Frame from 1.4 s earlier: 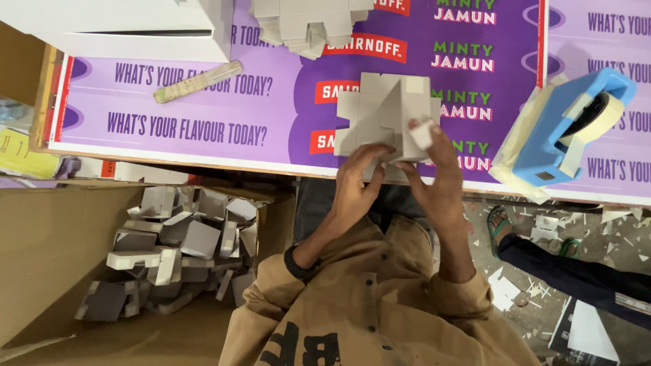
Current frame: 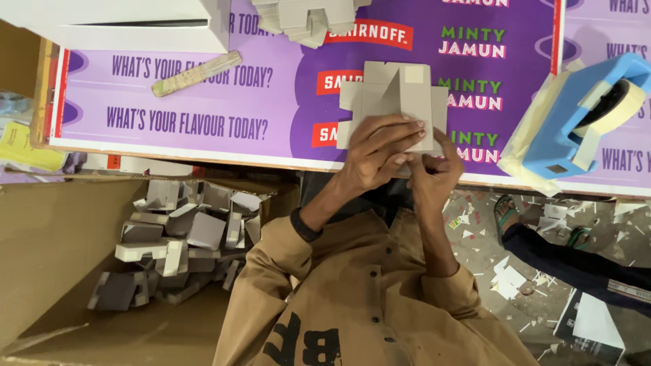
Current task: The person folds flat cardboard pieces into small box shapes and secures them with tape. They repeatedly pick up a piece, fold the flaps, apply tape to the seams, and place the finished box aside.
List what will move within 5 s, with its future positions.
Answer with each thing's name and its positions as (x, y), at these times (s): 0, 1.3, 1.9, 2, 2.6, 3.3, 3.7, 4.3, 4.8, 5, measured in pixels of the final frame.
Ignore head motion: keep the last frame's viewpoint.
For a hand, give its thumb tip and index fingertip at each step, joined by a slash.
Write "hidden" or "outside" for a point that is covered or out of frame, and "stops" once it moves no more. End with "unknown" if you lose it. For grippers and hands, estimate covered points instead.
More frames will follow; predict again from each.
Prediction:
gray cardboard box: (409, 110) (161, 295) stops
gray cardboard box: (366, 97) (388, 121) (416, 136) (417, 153) (380, 153) (426, 179) (431, 198) (430, 135) (408, 110) (407, 108)
left hand: (409, 159)/(419, 136) (352, 150)/(349, 122) (372, 158)/(344, 108) (394, 158)/(354, 116) (346, 141)/(350, 124) (378, 175)/(364, 138) (391, 198)/(388, 165) (409, 153)/(399, 107) (410, 151)/(421, 133) (408, 152)/(418, 134)
right hand: (408, 153)/(429, 128) (309, 231)/(330, 165) (461, 129)/(464, 124) (465, 145)/(455, 125) (433, 181)/(418, 167) (490, 212)/(469, 172) (466, 209)/(446, 190) (436, 155)/(449, 138) (414, 144)/(412, 137) (415, 149)/(430, 138)

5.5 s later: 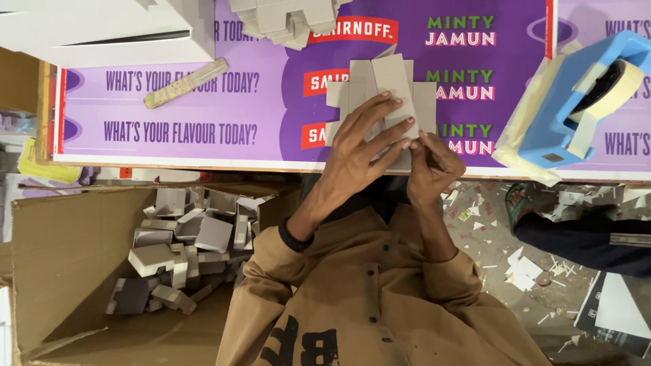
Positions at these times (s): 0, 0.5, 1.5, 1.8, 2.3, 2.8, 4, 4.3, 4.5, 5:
gray cardboard box: (391, 99) (393, 100) (396, 95) (397, 98) (394, 94) (390, 95) (363, 109) (378, 100) (386, 101) (386, 95)
piece of masking tape: hidden hidden (603, 137) (611, 180) outside (547, 196) (424, 114) (459, 132) (417, 121) (436, 120)
piece of masking tape: hidden hidden hidden hidden (584, 142) (430, 192) hidden hidden hidden hidden
left hand: (404, 144)/(409, 123) (405, 151)/(411, 126) (397, 143)/(410, 128) (398, 144)/(411, 128) (397, 139)/(411, 122) (398, 143)/(405, 119) (383, 148)/(365, 126) (353, 151)/(339, 124) (363, 151)/(362, 124) (382, 137)/(384, 126)
right hand: (414, 142)/(423, 131) (414, 144)/(419, 137) (584, 158)/(583, 168) (598, 185)/(600, 184) (573, 165)/outside (470, 167)/(571, 156) (388, 142)/(432, 102) (377, 152)/(411, 107) (382, 147)/(395, 105) (402, 148)/(433, 113)

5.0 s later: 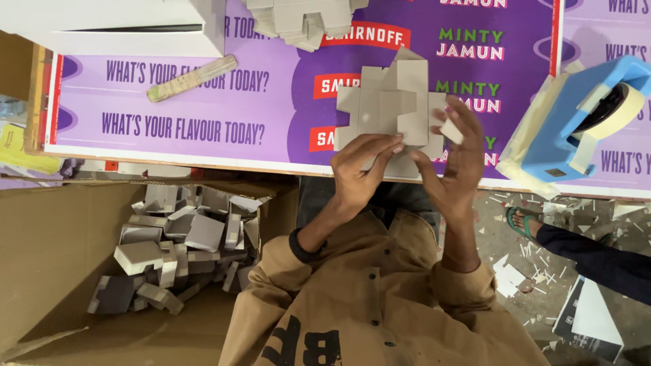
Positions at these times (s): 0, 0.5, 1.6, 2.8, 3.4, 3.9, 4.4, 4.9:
gray cardboard box: (403, 104) (404, 104) (424, 185) (412, 103) (408, 107) stops
piece of masking tape: (452, 131) (411, 145) hidden (421, 68) stops
piece of masking tape: hidden hidden hidden hidden hidden (569, 167) outside (574, 124)
piece of masking tape: hidden hidden hidden hidden hidden hidden (579, 152) (504, 144)
left hand: (396, 145)/(399, 134) (399, 166)/(400, 138) (379, 201)/(381, 135) (415, 149)/(425, 132) (415, 152)/(418, 137) (413, 157)/(416, 141) (411, 155)/(414, 141) (415, 155)/(420, 138)
right hand: (415, 156)/(450, 124) (407, 145)/(450, 109) (457, 178)/(457, 174) (430, 136)/(424, 134) (595, 172)/(591, 163) (554, 184)/(559, 190) (578, 152)/outside (569, 206)/outside

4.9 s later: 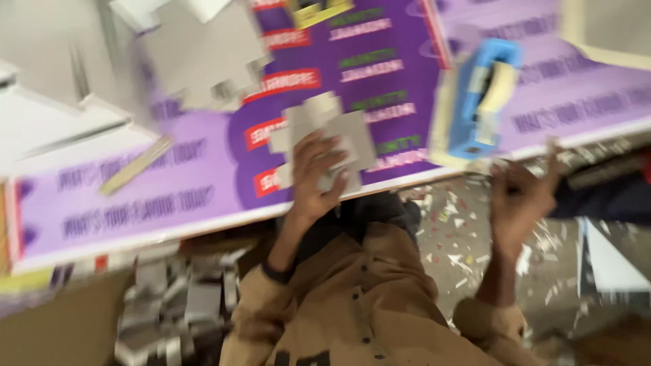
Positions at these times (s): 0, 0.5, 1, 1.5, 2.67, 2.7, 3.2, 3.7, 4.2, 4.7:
gray cardboard box: (328, 132) (330, 126) (328, 124) (308, 133) (335, 128) (335, 128) (332, 126) (338, 123) (337, 126) (361, 112)
piece of masking tape: (321, 97) (320, 95) (318, 97) (293, 108) hidden hidden hidden hidden hidden hidden
piece of masking tape: (462, 101) (385, 101) (372, 135) (346, 134) (366, 161) (366, 160) (345, 158) (346, 155) (346, 152) hidden
piece of masking tape: (417, 134) (346, 148) (342, 148) hidden (329, 101) (329, 100) (324, 99) (331, 95) (329, 97) hidden
left hand: (345, 168)/(342, 153) (338, 180)/(330, 153) (335, 168)/(335, 132) (322, 150)/(306, 148) (337, 167)/(332, 157) (337, 166)/(332, 156) (332, 172)/(331, 153) (350, 164)/(345, 142) (340, 176)/(336, 145) (346, 200)/(341, 183)
right hand: (492, 169)/(561, 142) (346, 154)/(390, 99) (347, 152)/(363, 134) (330, 168)/(348, 126) (364, 162)/(366, 153) (364, 162)/(367, 153) (342, 160)/(369, 119) (352, 161)/(369, 131) (341, 174)/(351, 139) (387, 130)/(401, 119)

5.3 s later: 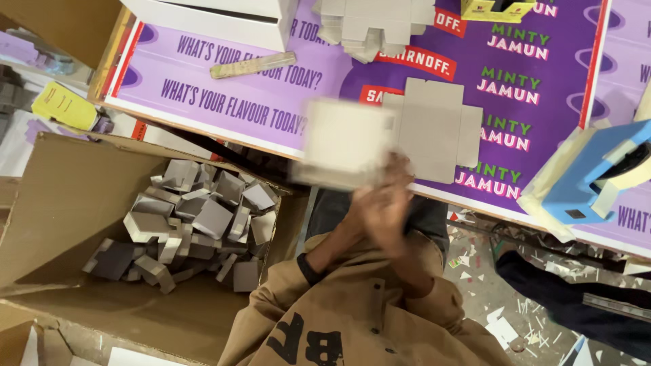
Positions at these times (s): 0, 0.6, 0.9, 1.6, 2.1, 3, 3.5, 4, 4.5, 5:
gray cardboard box: (343, 144) (222, 205) stops
gray cardboard box: (430, 130) (423, 134) (430, 138) (433, 196) (433, 175) (459, 122) (469, 112) (471, 111) (472, 114) (529, 111)
left hand: (406, 201)/(407, 180) (376, 153)/(379, 132) (376, 155)/(389, 136) (399, 172)/(400, 152) (379, 144)/(394, 142) (442, 158)/(455, 125) (437, 160)/(448, 144) (440, 162)/(446, 144) (438, 167)/(446, 148) (438, 164)/(446, 153)
right hand: (364, 183)/(397, 156) (441, 157)/(470, 140) (453, 157)/(474, 144) (471, 207)/(442, 188) (414, 236)/(435, 209) (451, 152)/(455, 134) (445, 156)/(443, 151) (443, 163)/(456, 159) (440, 168)/(450, 165) (624, 239)/(631, 228)

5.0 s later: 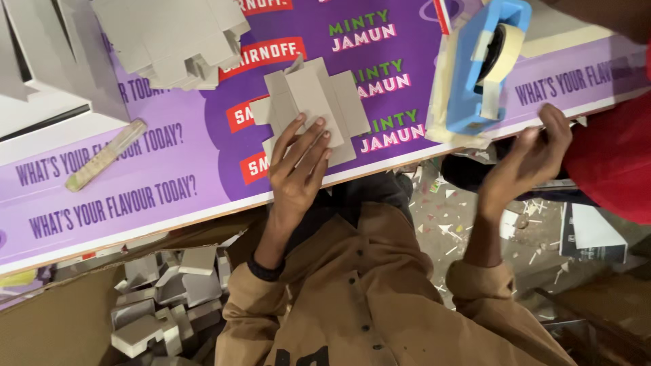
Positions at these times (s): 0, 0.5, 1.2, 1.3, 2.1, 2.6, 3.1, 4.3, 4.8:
gray cardboard box: (310, 106) (310, 105) (311, 106) (309, 103) (303, 111) (308, 107) (302, 117) (292, 109) (294, 111)
piece of masking tape: hidden (504, 96) (577, 73) (569, 88) (402, 85) (364, 96) (345, 117) (351, 148) (320, 143)
piece of masking tape: hidden hidden (496, 94) (491, 103) (341, 150) (331, 139) hidden hidden hidden
left hand: (327, 148)/(327, 136) (325, 147)/(324, 134) (324, 147)/(323, 134) (323, 147)/(323, 133) (326, 168)/(313, 137) (331, 159)/(324, 119) (329, 151)/(306, 128) (310, 151)/(307, 143) (317, 171)/(305, 144)
right hand: (527, 127)/(530, 112) (493, 113)/(497, 122) (498, 98)/(576, 76) (488, 116)/(563, 95) (344, 147)/(407, 94) (330, 143)/(367, 98) (327, 152)/(353, 102) (346, 146)/(343, 138) (318, 144)/(332, 107)

